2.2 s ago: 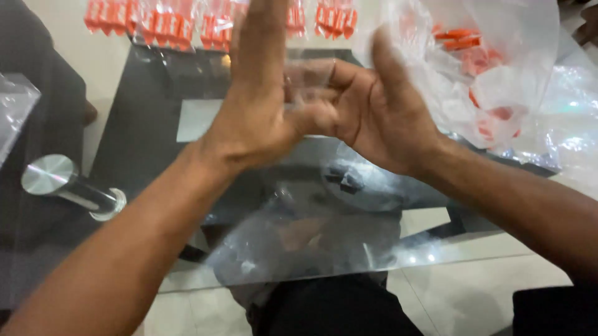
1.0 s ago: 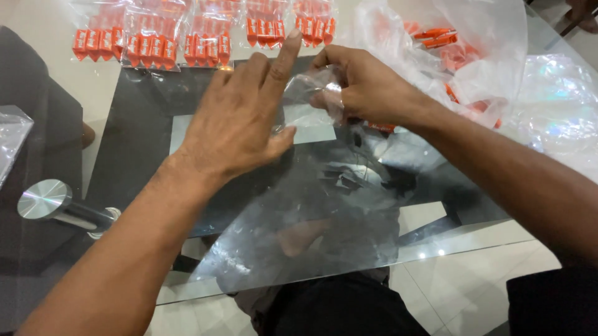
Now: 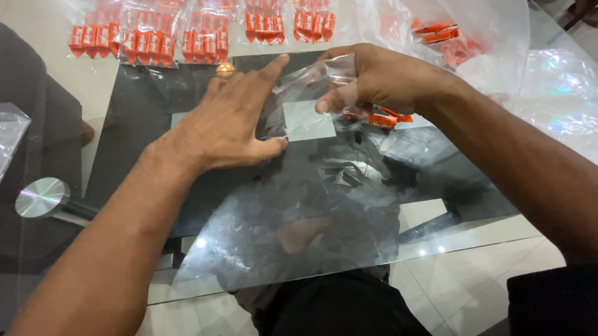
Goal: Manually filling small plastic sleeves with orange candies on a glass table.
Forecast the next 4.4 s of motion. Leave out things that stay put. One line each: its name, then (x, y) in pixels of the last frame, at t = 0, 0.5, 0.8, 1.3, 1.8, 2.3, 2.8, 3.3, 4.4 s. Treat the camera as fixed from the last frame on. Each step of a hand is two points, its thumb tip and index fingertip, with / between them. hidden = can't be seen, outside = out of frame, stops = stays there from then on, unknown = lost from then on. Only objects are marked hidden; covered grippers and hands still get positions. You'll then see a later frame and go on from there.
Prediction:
clear plastic sleeve: (304, 95) (296, 92) (295, 93) (285, 92) (284, 97) (282, 111) (288, 112) (287, 117) (292, 119)
orange wrapped candy: (353, 116) (353, 116) (353, 116) (353, 116) (353, 116) (352, 114) (351, 113) (358, 105) (324, 107)
left hand: (282, 144)/(285, 58) (269, 136)/(276, 50) (268, 134)/(275, 41) (258, 131)/(265, 38) (263, 142)/(266, 45) (282, 153)/(277, 73) (290, 149)/(284, 82) (290, 150)/(285, 90) (291, 153)/(288, 93)
right hand: (320, 111)/(311, 92) (333, 109)/(322, 86) (328, 100)/(310, 88) (356, 84)/(340, 75) (338, 87)/(343, 84) (315, 112)/(365, 126) (346, 112)/(351, 112) (363, 109)/(354, 103) (333, 112)/(333, 99)

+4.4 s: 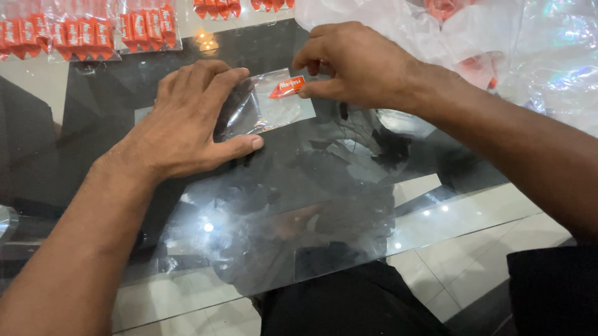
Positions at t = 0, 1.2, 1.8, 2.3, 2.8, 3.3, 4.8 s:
orange wrapped candy: (288, 87) (275, 88) (275, 88) (275, 88) (275, 88) (273, 85) (269, 85)
orange wrapped candy: hidden (320, 97) (313, 90) (279, 100) stops
orange wrapped candy: (353, 100) (353, 100) (353, 100) (353, 100) (353, 100) (353, 100) (303, 104)
left hand: (256, 144)/(246, 75) (256, 142)/(246, 77) (256, 142)/(246, 77) (256, 142)/(244, 75) (256, 143)/(246, 75) (255, 142)/(259, 71) (255, 142)/(256, 66)
right hand: (302, 91)/(300, 75) (327, 98)/(327, 98) (328, 95)/(323, 87) (314, 82)/(305, 77) (297, 78)/(300, 84) (293, 80)/(311, 80) (324, 108)/(317, 97)

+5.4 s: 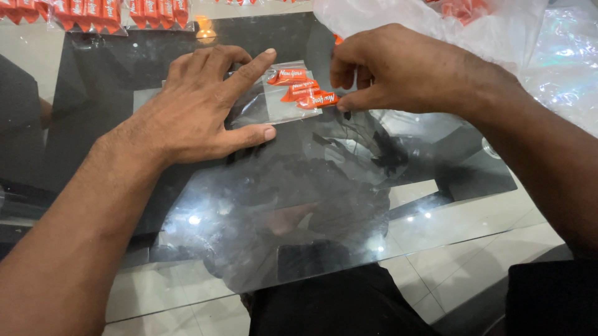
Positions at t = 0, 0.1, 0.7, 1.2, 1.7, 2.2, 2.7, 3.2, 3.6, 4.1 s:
orange wrapped candy: (300, 91) (300, 91) (300, 91) (295, 91) (286, 95) stops
orange wrapped candy: (318, 100) (318, 101) (299, 105) stops
orange wrapped candy: (338, 40) (338, 40) hidden hidden hidden (347, 47) (324, 76) (310, 76) (306, 76) (299, 77)
right hand: (343, 107)/(342, 92) (345, 105)/(344, 98) (337, 89)/(330, 89) (322, 92)/(314, 87) (341, 61)/(337, 60) (348, 57)/(360, 49) (338, 77)/(333, 75) (322, 75)/(311, 74) (320, 74)/(309, 73) (312, 73)/(310, 70)

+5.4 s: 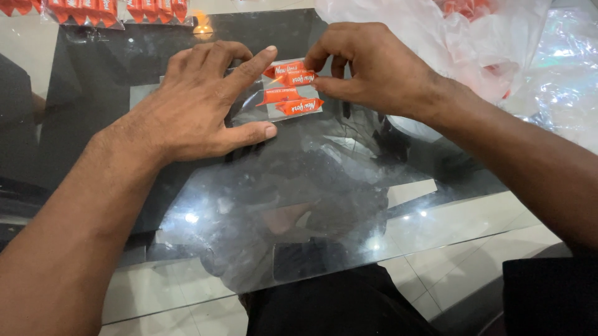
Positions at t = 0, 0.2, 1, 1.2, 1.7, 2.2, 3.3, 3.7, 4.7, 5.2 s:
orange wrapped candy: (298, 79) (297, 79) (290, 81) (289, 82) (290, 82) (286, 81) (284, 82) (283, 81) (290, 83) (289, 81)
left hand: (269, 131)/(275, 53) (270, 132)/(276, 53) (257, 88)/(253, 52) (262, 92)/(252, 54) (267, 96)/(254, 50) (274, 103)/(258, 53) (268, 96)/(257, 52) (275, 105)/(256, 52) (269, 100)/(254, 55) (275, 101)/(257, 54)
right hand: (319, 82)/(308, 73) (315, 82)/(307, 74) (311, 84)/(307, 80) (312, 90)/(301, 87) (309, 90)/(307, 89) (306, 91)/(294, 83) (298, 91)/(298, 91) (299, 93)/(297, 93) (322, 112)/(322, 102) (315, 102)/(322, 102)

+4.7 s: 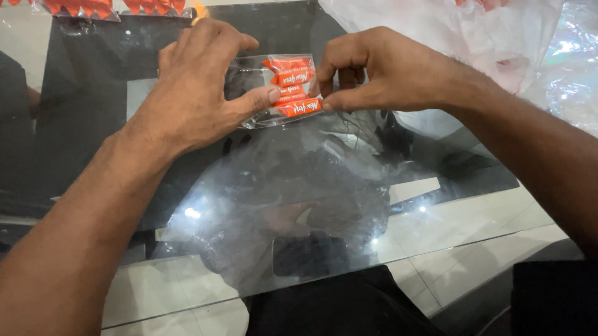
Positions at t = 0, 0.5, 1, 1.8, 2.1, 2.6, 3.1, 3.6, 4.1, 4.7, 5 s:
clear plastic sleeve: (250, 88) (249, 87) (241, 85) (242, 83) (239, 83) (242, 84) (242, 83) (236, 79) stops
orange wrapped candy: (288, 65) (288, 63) (292, 66) (291, 63) (290, 61) (287, 62) (288, 58) (288, 54) (285, 48) (283, 49) hidden
orange wrapped candy: (291, 92) (292, 88) (295, 89) (295, 85) (293, 83) (291, 89) (291, 85) (288, 79) (288, 73) hidden hidden
orange wrapped candy: (300, 108) (299, 104) (301, 104) (299, 98) (301, 97) (296, 99) (299, 97) (295, 92) stops
orange wrapped candy: (292, 78) (291, 76) (295, 77) (295, 74) (295, 72) (291, 77) (291, 73) (289, 67) (289, 61) (291, 68) (295, 70)
left hand: (271, 96)/(254, 48) (277, 98)/(258, 47) (284, 112)/(279, 106) (280, 98)/(274, 101) (288, 114)/(284, 103) (275, 92)/(275, 86) (281, 100)/(283, 85) (283, 117)/(279, 86) (289, 120)/(288, 57) (295, 129)/(284, 53) (303, 137)/(288, 57)
right hand: (325, 108)/(325, 98) (318, 98)/(325, 98) (314, 98)/(322, 101) (313, 81)/(316, 71) (314, 74)/(315, 67) (316, 66)/(321, 77) (307, 62)/(320, 69) (308, 59)/(300, 51) (301, 65)/(286, 52) (314, 90)/(288, 49) (311, 90)/(285, 54)

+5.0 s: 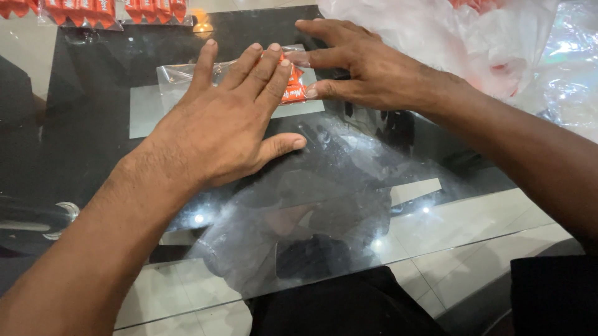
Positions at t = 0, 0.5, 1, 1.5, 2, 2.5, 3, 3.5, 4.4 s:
clear plastic sleeve: (235, 82) (237, 83) (231, 83) (225, 77) (218, 76) (210, 71) (200, 75) (197, 74) (194, 76)
orange wrapped candy: (293, 93) (293, 94) (288, 102) (271, 98) (253, 94) (234, 90) (247, 93) (242, 93) (233, 93)
orange wrapped candy: (294, 75) (291, 75) hidden hidden hidden (242, 63) hidden hidden (237, 66)
left hand: (303, 141)/(288, 62) (306, 147)/(284, 62) (303, 157)/(289, 68) (301, 161)/(282, 63) (302, 162)/(278, 62) (260, 114)/(231, 18) (282, 137)/(242, 43) (292, 138)/(250, 44) (270, 129)/(223, 39)
right hand: (311, 94)/(285, 59) (329, 118)/(303, 78) (358, 166)/(296, 102) (336, 168)/(278, 98) (321, 166)/(270, 96) (312, 162)/(254, 90) (312, 159)/(251, 89) (306, 159)/(252, 88) (307, 159)/(243, 92)

